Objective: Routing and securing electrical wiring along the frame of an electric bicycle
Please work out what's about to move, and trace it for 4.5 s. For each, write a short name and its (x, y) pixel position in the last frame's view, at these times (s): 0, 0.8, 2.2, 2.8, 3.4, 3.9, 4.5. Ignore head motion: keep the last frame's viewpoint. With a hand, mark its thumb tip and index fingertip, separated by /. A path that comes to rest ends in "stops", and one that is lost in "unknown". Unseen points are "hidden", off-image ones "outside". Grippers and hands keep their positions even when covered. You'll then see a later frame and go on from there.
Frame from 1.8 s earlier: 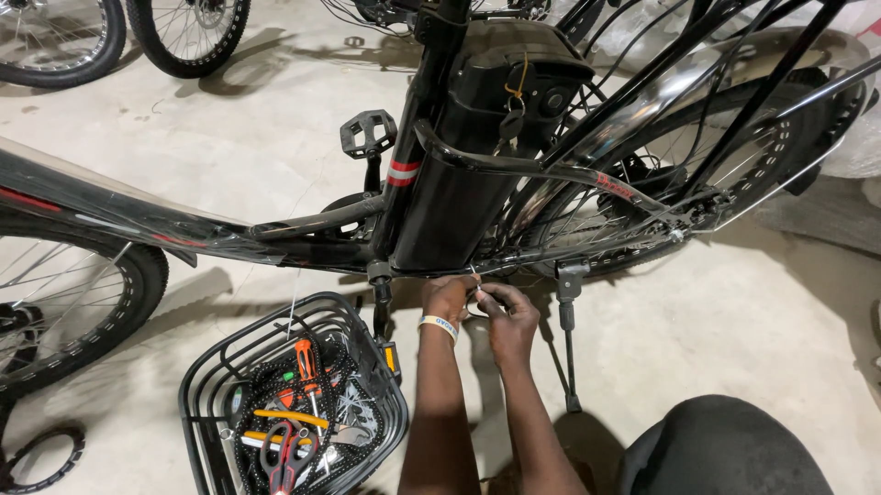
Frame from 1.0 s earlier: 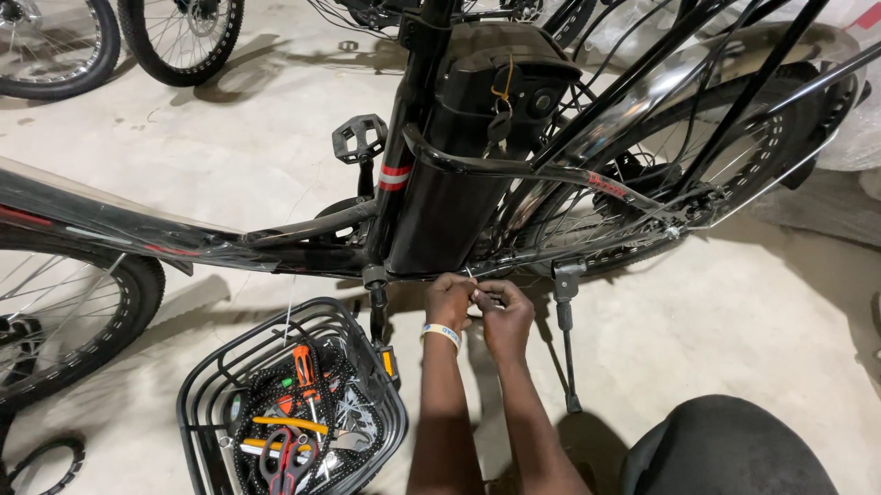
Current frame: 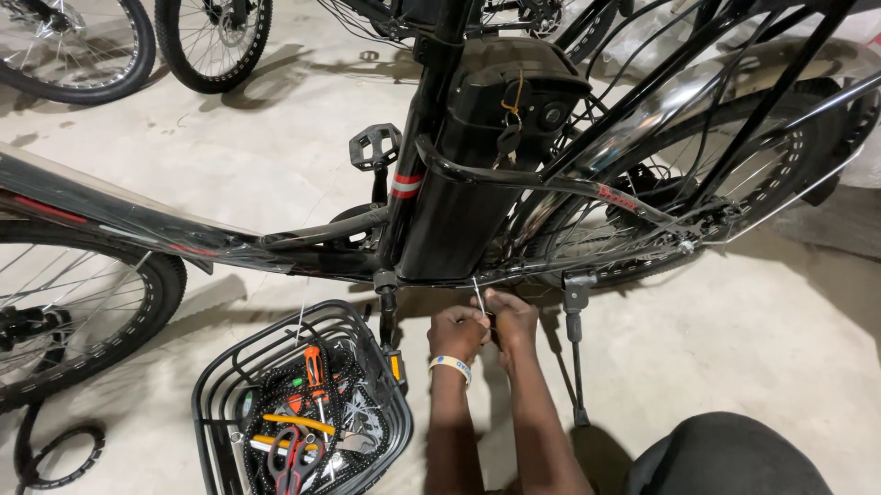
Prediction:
black electrical cable bundle: hidden (516, 291) (521, 297) (519, 298) (521, 304) (522, 302) (514, 319)
left hand: (479, 331)/(484, 320) (450, 307)/(452, 297) (473, 299)/(464, 286) (468, 298)/(465, 288) (476, 313)/(477, 304) (481, 300)/(481, 294) (494, 286)/(480, 274)
right hand: (484, 294)/(486, 297) (483, 307)/(478, 307) (485, 317)/(477, 310) (479, 313)/(473, 307) (490, 318)/(484, 311) (488, 317)/(490, 305) (538, 319)/(537, 322)

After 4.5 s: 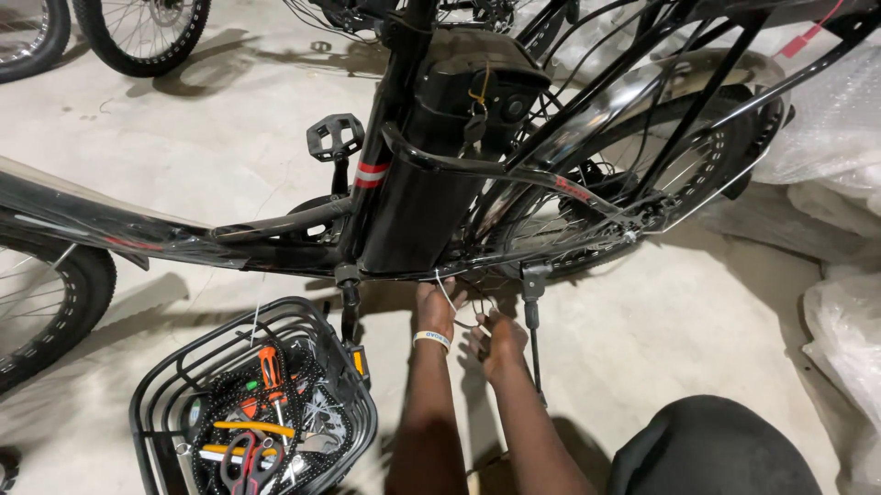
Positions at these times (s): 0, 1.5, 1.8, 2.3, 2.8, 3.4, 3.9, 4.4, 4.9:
black electrical cable bundle: (471, 313) (479, 270) (483, 273) (480, 274) (482, 275) (480, 278) (493, 274) (485, 272) (487, 270)
left hand: (451, 282)/(437, 270) (478, 264)/(470, 251) (479, 265)/(469, 258) (466, 266)/(461, 262) (469, 268)/(462, 258) (477, 266)/(472, 251) (478, 257)/(477, 252) (474, 266)/(472, 253) (471, 261)/(473, 256)
right hand: (494, 313)/(492, 316) (465, 271)/(473, 258) (469, 277)/(464, 268) (483, 273)/(474, 269) (498, 267)/(490, 265) (499, 270)/(489, 267) (498, 270)/(496, 263) (490, 267)/(493, 264) (487, 272)/(491, 267)

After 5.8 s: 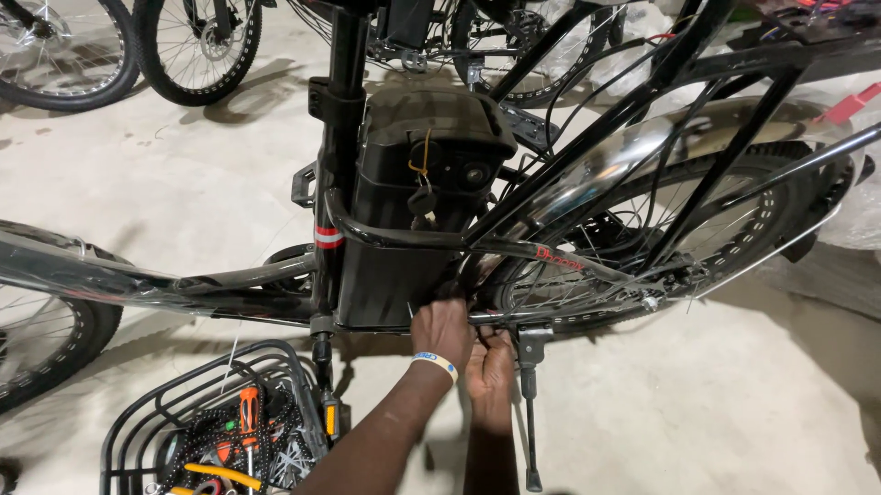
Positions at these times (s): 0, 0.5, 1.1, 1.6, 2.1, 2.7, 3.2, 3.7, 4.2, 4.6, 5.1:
black electrical cable bundle: (482, 337) (479, 335) (472, 331) (468, 305) (451, 299) (473, 329) (487, 337) (471, 340) (482, 331) stops
left hand: (459, 322)/(455, 324) (457, 326)/(451, 325) (450, 323)/(451, 316) (422, 317)/(439, 275) (407, 325)/(413, 291) (455, 330)/(449, 317) (464, 334)/(460, 316) (432, 341)/(441, 318) (449, 348)/(458, 316) (454, 342)/(451, 322) (443, 336)/(447, 323)
right hand: (487, 337)/(492, 327) (494, 330)/(491, 324) (479, 333)/(477, 330) (470, 333)/(469, 326) (491, 328)/(471, 307) (494, 322)/(483, 315) (519, 321)/(502, 310) (494, 334)/(491, 323) (528, 324)/(505, 316) (538, 319)/(506, 305) (537, 318)/(504, 305)

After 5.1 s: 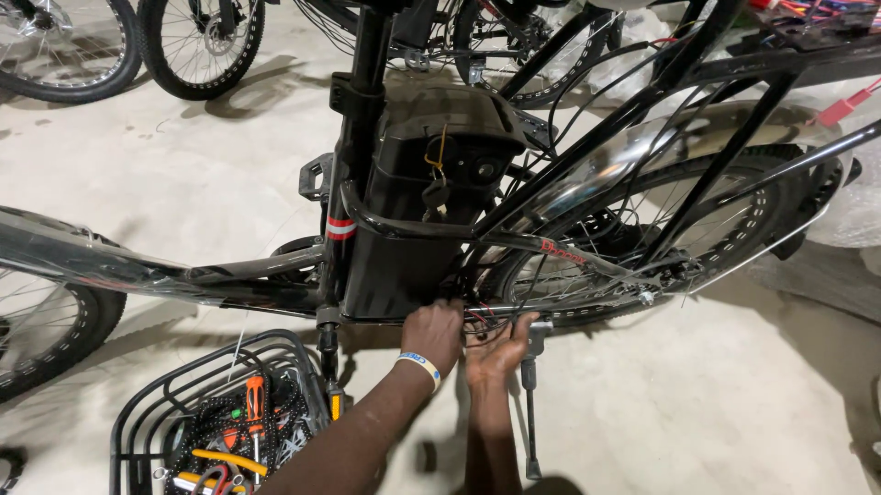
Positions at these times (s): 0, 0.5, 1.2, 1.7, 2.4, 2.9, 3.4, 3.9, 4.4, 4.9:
black electrical cable bundle: (485, 326) (491, 322) (493, 319) (458, 313) (480, 303) (460, 318) (469, 316) (480, 317) (475, 314) (491, 316)
left hand: (447, 327)/(451, 315) (451, 320)/(455, 307) (459, 318)/(455, 320) (425, 331)/(435, 308) (427, 315)/(434, 306) (431, 306)/(438, 307) (433, 312)/(437, 311) (460, 315)/(464, 313) (462, 319)/(461, 317) (463, 335)/(468, 318)
right hand: (540, 309)/(507, 297) (529, 310)/(501, 291) (520, 318)/(500, 320) (496, 317)/(496, 315) (525, 289)/(524, 278) (496, 346)/(481, 338) (506, 313)/(497, 312) (518, 328)/(507, 325) (520, 318)/(488, 303) (510, 317)/(481, 305)

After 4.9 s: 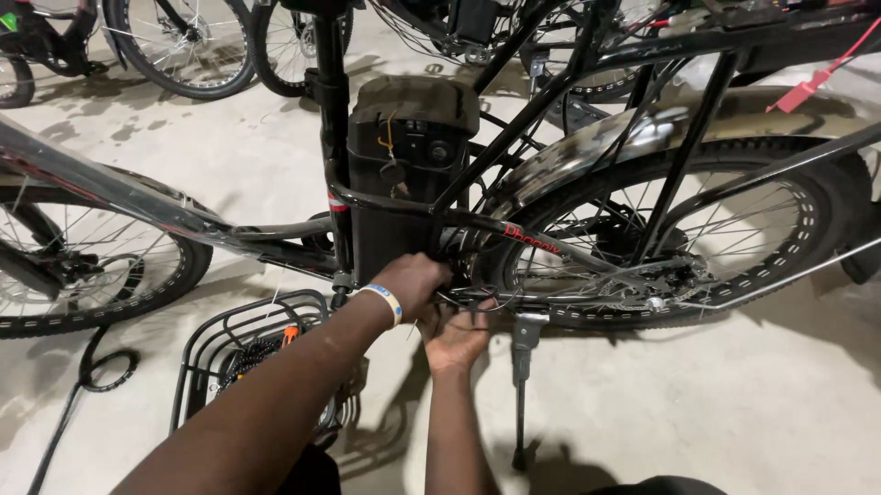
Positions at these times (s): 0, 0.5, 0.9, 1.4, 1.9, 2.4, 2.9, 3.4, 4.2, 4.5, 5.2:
black electrical cable bundle: (468, 296) (444, 297) (458, 301) (465, 305) (473, 303) (451, 295) (461, 294) (454, 302) (457, 312) (438, 310) (437, 321)
left hand: (428, 304)/(439, 291) (401, 295)/(416, 289) (408, 296)/(423, 287) (427, 306)/(428, 296) (428, 298)/(427, 294) (430, 291)/(435, 290) (419, 279)/(429, 266) (420, 317)/(421, 283) (432, 313)/(431, 292) (413, 297)/(416, 289) (410, 304)/(408, 292)
right hand: (493, 302)/(471, 287) (469, 290)/(460, 282) (449, 327)/(471, 314) (492, 311)/(488, 323) (495, 323)/(495, 312) (434, 310)/(441, 284) (465, 291)/(471, 290) (425, 292)/(422, 281) (442, 297)/(428, 280) (445, 306)/(440, 287) (425, 315)/(444, 304)

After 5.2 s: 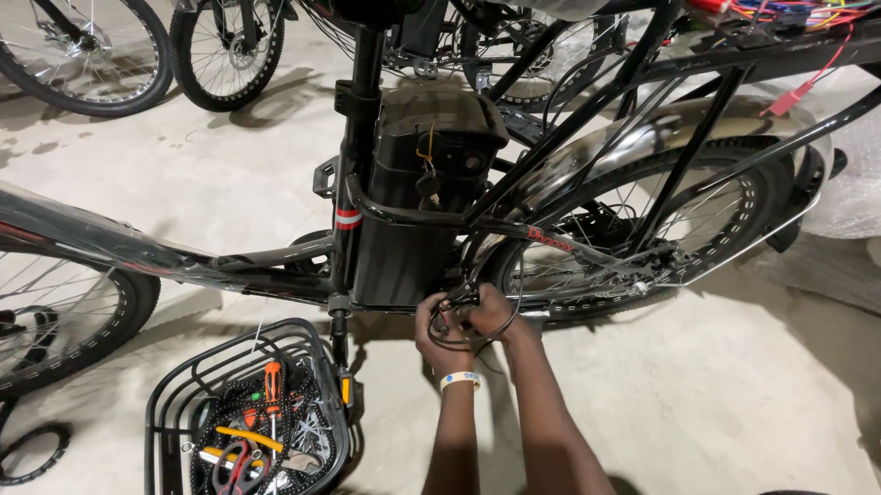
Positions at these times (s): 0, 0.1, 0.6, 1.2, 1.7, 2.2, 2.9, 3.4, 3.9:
black electrical cable bundle: (468, 319) (470, 320) (470, 321) (475, 321) (477, 323) (473, 328) (487, 329) (508, 324) (503, 318)
left hand: (446, 306)/(445, 294) (444, 309)/(445, 292) (451, 307)/(452, 295) (454, 306)/(455, 288) (464, 299)/(461, 287) (467, 293)/(460, 289) (479, 300)/(465, 286) (488, 300)/(480, 283) (479, 304)/(476, 284)
right hand: (451, 316)/(463, 303) (448, 318)/(457, 313) (465, 301)/(473, 300) (470, 310)/(461, 303) (462, 297)/(449, 304) (468, 301)/(461, 295) (488, 311)/(483, 305) (475, 312)/(471, 307) (476, 310)/(473, 305)

